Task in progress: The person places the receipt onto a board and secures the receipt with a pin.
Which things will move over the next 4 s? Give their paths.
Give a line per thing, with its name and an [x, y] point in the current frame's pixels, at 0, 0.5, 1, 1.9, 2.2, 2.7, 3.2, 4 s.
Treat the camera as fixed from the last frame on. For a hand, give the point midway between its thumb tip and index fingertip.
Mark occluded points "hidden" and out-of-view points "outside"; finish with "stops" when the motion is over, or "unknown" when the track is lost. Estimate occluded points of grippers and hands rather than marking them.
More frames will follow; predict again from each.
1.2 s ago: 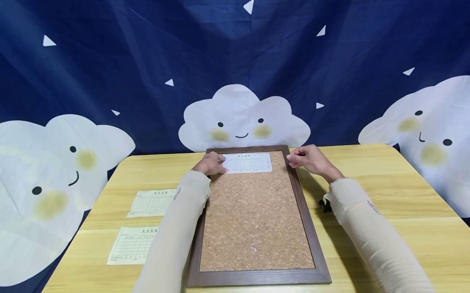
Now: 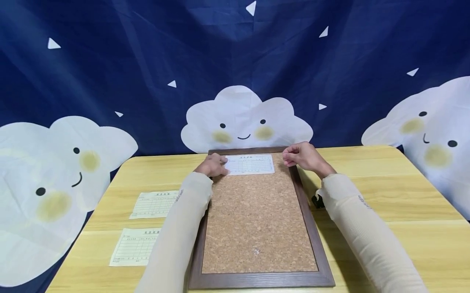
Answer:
small metal thumbtack: [283, 155] [278, 153] [274, 153] [267, 152] [265, 152] [260, 153] [256, 155] [249, 155]
right hand: [283, 157] [279, 155] [274, 153] [268, 151] [266, 151] [261, 153] [256, 154] [249, 154]

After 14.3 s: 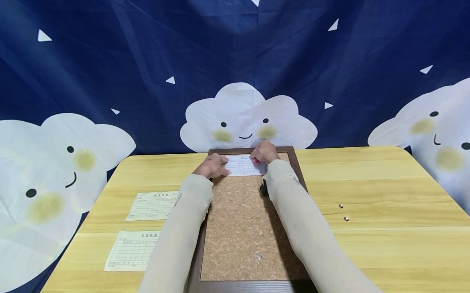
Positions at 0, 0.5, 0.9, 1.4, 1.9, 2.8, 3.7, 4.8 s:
left hand: [227, 166] [227, 166] [227, 166] [227, 166] [228, 166] [227, 165] [225, 167] [213, 174]
right hand: [252, 157] [252, 158] [253, 158] [253, 158] [257, 158] [267, 162] [272, 172] [284, 186]

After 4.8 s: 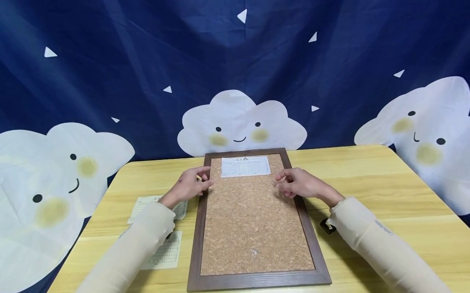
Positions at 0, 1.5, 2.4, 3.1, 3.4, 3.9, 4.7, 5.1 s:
left hand: [210, 175] [195, 184] [181, 188] [163, 194] [156, 198] [147, 205] [137, 207] [136, 207]
right hand: [276, 185] [294, 209] [301, 213] stops

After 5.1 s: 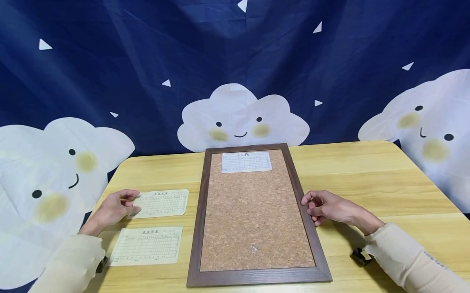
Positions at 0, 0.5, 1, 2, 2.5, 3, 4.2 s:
pale yellow receipt: [159, 203] [159, 203] [159, 204] [160, 204] [159, 203] [158, 201] [159, 193]
left hand: [136, 203] [138, 204] [140, 205] [139, 205] [136, 201] [134, 198] [132, 190]

